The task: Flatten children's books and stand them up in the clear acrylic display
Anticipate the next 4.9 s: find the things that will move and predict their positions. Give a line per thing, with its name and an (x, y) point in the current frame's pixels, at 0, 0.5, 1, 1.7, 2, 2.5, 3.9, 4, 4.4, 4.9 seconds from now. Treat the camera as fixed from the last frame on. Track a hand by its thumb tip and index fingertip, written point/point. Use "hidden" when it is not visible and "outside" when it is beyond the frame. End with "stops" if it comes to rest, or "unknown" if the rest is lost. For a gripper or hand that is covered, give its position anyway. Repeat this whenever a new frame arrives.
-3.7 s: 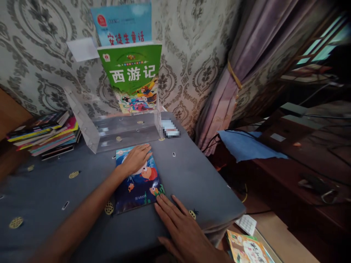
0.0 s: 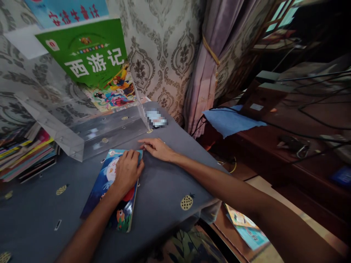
blue children's book with cartoon carp cover: (115, 188) (114, 190) (115, 185) (121, 181) (120, 179) (120, 179) (112, 186) stops
left hand: (141, 158)/(140, 157) (140, 160)/(143, 154) (136, 161)/(142, 153) (128, 152)/(133, 146) (128, 152)/(133, 145) (128, 153)/(134, 146) (132, 156)/(129, 156) (130, 155)/(129, 156) (128, 154)/(129, 156) (133, 157)/(130, 157)
right hand: (145, 146)/(135, 142) (143, 150)/(136, 147) (144, 152)/(137, 151) (137, 148)/(128, 146) (139, 146)/(128, 143) (140, 147)/(128, 145) (142, 145)/(131, 139) (142, 145)/(132, 138) (142, 145)/(131, 138) (140, 149)/(128, 145)

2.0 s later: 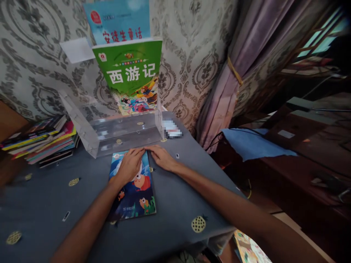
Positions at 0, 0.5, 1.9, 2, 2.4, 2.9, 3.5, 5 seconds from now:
blue children's book with cartoon carp cover: (132, 183) (131, 183) (120, 187) (120, 187) (122, 188) (121, 185) (123, 185) (127, 178)
left hand: (140, 156)/(146, 150) (141, 158)/(147, 152) (144, 162)/(141, 161) (143, 160)/(141, 160) (141, 159)/(141, 160) (145, 163)/(142, 162) (128, 226)/(135, 200) (130, 203)/(138, 197)

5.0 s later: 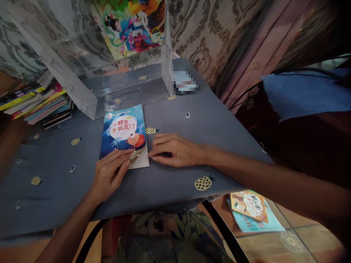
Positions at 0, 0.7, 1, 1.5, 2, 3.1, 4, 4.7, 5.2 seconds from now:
blue children's book with cartoon carp cover: (124, 137) (122, 137) (123, 137) (123, 138) (123, 138) (123, 137) (122, 138) (119, 139) (118, 142)
left hand: (129, 161)/(137, 156) (129, 161)/(139, 154) (130, 161)/(140, 153) (131, 163)/(140, 156) (131, 163)/(140, 157) (131, 164)/(140, 157) (141, 174)/(150, 166) (140, 182)/(149, 169) (126, 183)/(133, 173)
right hand: (152, 156)/(149, 160) (154, 163)/(144, 162) (153, 166)/(148, 166) (152, 163)/(146, 163) (153, 162)/(145, 161) (154, 161)/(146, 160) (154, 171)/(149, 168) (154, 174)/(145, 172) (153, 173)/(145, 173)

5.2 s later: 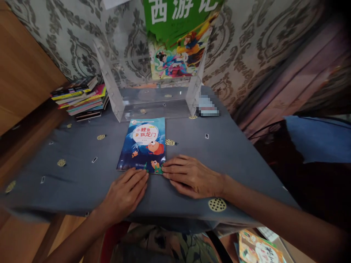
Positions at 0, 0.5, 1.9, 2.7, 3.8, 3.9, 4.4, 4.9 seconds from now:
blue children's book with cartoon carp cover: (144, 145) (143, 146) (143, 144) (145, 146) (144, 146) (144, 147) (151, 175) (155, 199)
left hand: (144, 184)/(151, 176) (126, 176)/(130, 172) (158, 177)/(167, 169) (163, 127)/(168, 123) (135, 126)/(141, 123) (135, 127)/(141, 123) (139, 148)/(146, 139) (142, 173)/(152, 163)
right hand: (171, 181)/(162, 179) (170, 181)/(160, 180) (170, 181)/(164, 178) (171, 180)/(164, 177) (162, 128)/(157, 123) (162, 129)/(157, 123) (172, 157)/(166, 144) (185, 228)/(169, 182)

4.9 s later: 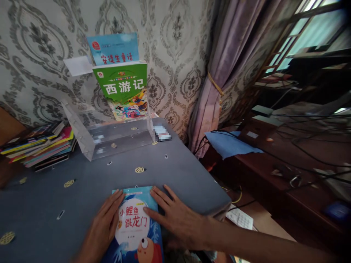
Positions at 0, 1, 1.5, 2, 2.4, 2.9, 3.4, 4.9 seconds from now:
blue children's book with cartoon carp cover: (134, 234) (117, 166) (132, 167) (136, 177) (137, 177) (137, 177) (135, 176) (135, 176)
left hand: (117, 209)/(125, 194) (109, 188)/(111, 180) (121, 183)/(115, 175) (121, 186)/(117, 176) (123, 163)/(122, 158) (124, 160)/(125, 157) (123, 160)/(125, 157) (126, 161)/(131, 155)
right hand: (165, 252)/(142, 208) (147, 181)/(149, 180) (147, 175)/(149, 176) (150, 178)/(151, 171) (149, 178)/(150, 172) (135, 165)/(135, 163) (126, 163)/(125, 154) (137, 156)/(134, 151)

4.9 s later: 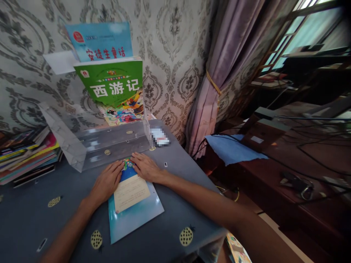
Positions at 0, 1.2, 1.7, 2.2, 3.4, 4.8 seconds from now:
left hand: (120, 172)/(125, 163) (130, 177)/(135, 167) (144, 199)/(153, 190) (149, 219)/(162, 211) (124, 210)/(125, 181) outside/(116, 249)

